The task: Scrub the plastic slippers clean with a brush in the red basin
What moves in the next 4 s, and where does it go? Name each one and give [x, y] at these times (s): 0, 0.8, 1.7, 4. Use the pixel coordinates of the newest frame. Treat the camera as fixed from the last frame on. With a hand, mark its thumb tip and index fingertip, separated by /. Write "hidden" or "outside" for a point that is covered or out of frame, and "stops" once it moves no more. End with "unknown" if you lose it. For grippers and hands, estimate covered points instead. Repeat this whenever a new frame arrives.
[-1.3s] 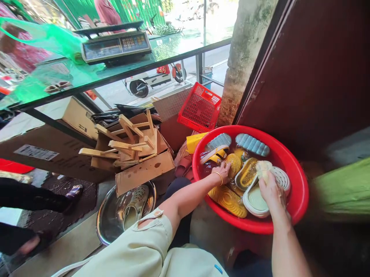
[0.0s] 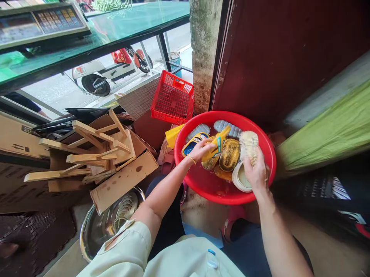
scrub brush with blue handle: [249, 148] [247, 151] [236, 176] [247, 153]
yellow slipper with teal insole: [216, 147] [211, 148] [226, 152] [210, 156]
left hand: [215, 146]/[216, 143] [207, 138]/[220, 146] [217, 145]/[225, 149] [212, 148]/[210, 149]
right hand: [243, 159]/[252, 148] [243, 155]/[248, 146] [234, 156]/[238, 150] [243, 158]/[251, 151]

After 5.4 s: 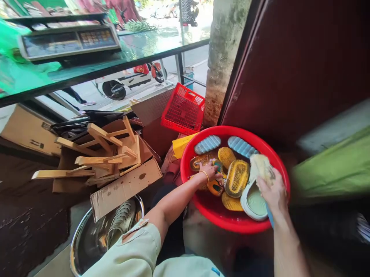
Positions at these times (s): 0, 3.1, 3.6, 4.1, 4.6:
scrub brush with blue handle: [263, 174] [243, 182] [265, 182] [251, 175] [240, 173]
yellow slipper with teal insole: [216, 177] [202, 165] [202, 165] [202, 165] [209, 161]
yellow slipper with blue insole: [202, 162] [225, 166] [224, 162] [231, 178] [227, 182]
left hand: [223, 174]/[219, 168] [219, 161]/[228, 167] [227, 166]/[222, 153] [229, 173]/[230, 168] [210, 169]/[204, 162]
right hand: [262, 178]/[277, 169] [240, 181]/[246, 171] [261, 181]/[272, 174] [249, 182]/[252, 169] [242, 180]/[243, 170]

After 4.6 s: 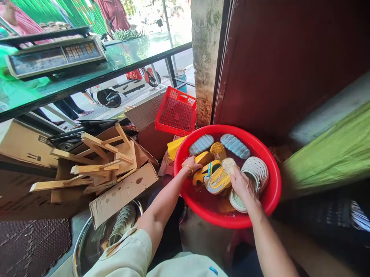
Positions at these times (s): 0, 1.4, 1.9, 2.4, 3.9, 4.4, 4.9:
scrub brush with blue handle: [231, 169] [233, 160] [232, 158] [243, 157] hidden [261, 182] [234, 172]
yellow slipper with teal insole: [201, 160] [195, 165] [195, 165] [195, 165] [195, 165] [199, 158] [201, 161]
yellow slipper with green cartoon decoration: [205, 173] [218, 165] [219, 172] [217, 170] [224, 170] [220, 187] [220, 187]
left hand: [203, 168]/[197, 161] [211, 156]/[224, 169] [219, 162]/[226, 166] [212, 159]/[222, 166] [233, 183]/[219, 154] [203, 164]/[200, 157] [200, 168]/[196, 161]
right hand: [233, 175]/[234, 166] [232, 173]/[238, 160] [234, 171]/[238, 159] [240, 169]/[244, 159] unknown

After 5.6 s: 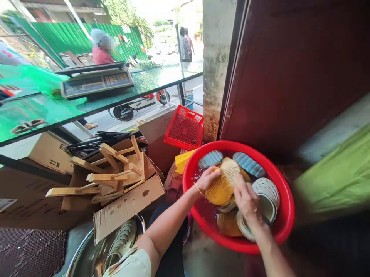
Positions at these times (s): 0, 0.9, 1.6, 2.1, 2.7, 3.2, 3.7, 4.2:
scrub brush with blue handle: [232, 174] [229, 184] [236, 179] [234, 183] [236, 173] [260, 175] [245, 176] [243, 184]
yellow slipper with teal insole: [220, 189] [224, 190] [228, 187] [231, 172] [229, 193] [233, 186] [229, 182] [232, 178]
left hand: [221, 172]/[220, 172] [228, 207]/[221, 181] [225, 189]/[218, 174] [227, 180]/[229, 169] [232, 181]/[228, 170] [234, 189]/[227, 166] [228, 191]/[233, 173] [228, 183]/[222, 163]
right hand: [235, 189]/[235, 176] [231, 194]/[233, 185] [238, 193]/[241, 183] [239, 199]/[241, 186] [243, 182]/[246, 172] [256, 183]/[261, 173] [252, 186]/[253, 178] [248, 193]/[248, 182]

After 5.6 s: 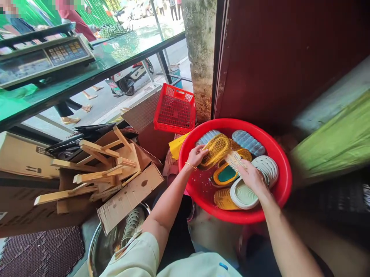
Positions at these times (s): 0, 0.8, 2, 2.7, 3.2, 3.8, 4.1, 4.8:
scrub brush with blue handle: [236, 162] [237, 153] [237, 151] [229, 155] [254, 147] [266, 163] [261, 163] [252, 161]
yellow slipper with blue insole: [215, 151] [227, 159] [228, 164] [221, 153] [222, 153] [233, 164] [227, 160] [219, 154]
left hand: [208, 151]/[208, 148] [218, 155]/[220, 153] [224, 164]/[229, 163] [209, 148]/[221, 151] [210, 152]/[219, 155] [225, 161]/[225, 156] [217, 158]/[219, 157] [205, 149]/[205, 143]
right hand: [240, 164]/[240, 160] [240, 164]/[241, 156] [246, 161]/[249, 148] [234, 167]/[235, 154] [253, 159]/[256, 151] [268, 169]/[273, 163] unknown

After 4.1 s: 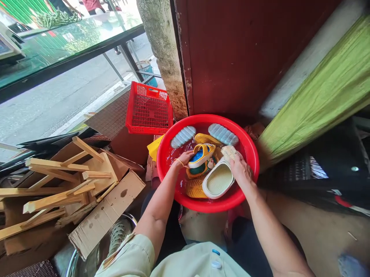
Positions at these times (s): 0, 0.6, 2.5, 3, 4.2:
scrub brush with blue handle: [233, 152] [225, 153] [226, 144] [227, 149] [209, 158]
yellow slipper with blue insole: [201, 155] [192, 151] [188, 149] stops
light blue child's clog: [183, 137] [183, 137] hidden [209, 160] [187, 156]
left hand: [196, 154]/[198, 152] [183, 147]/[183, 141] unknown

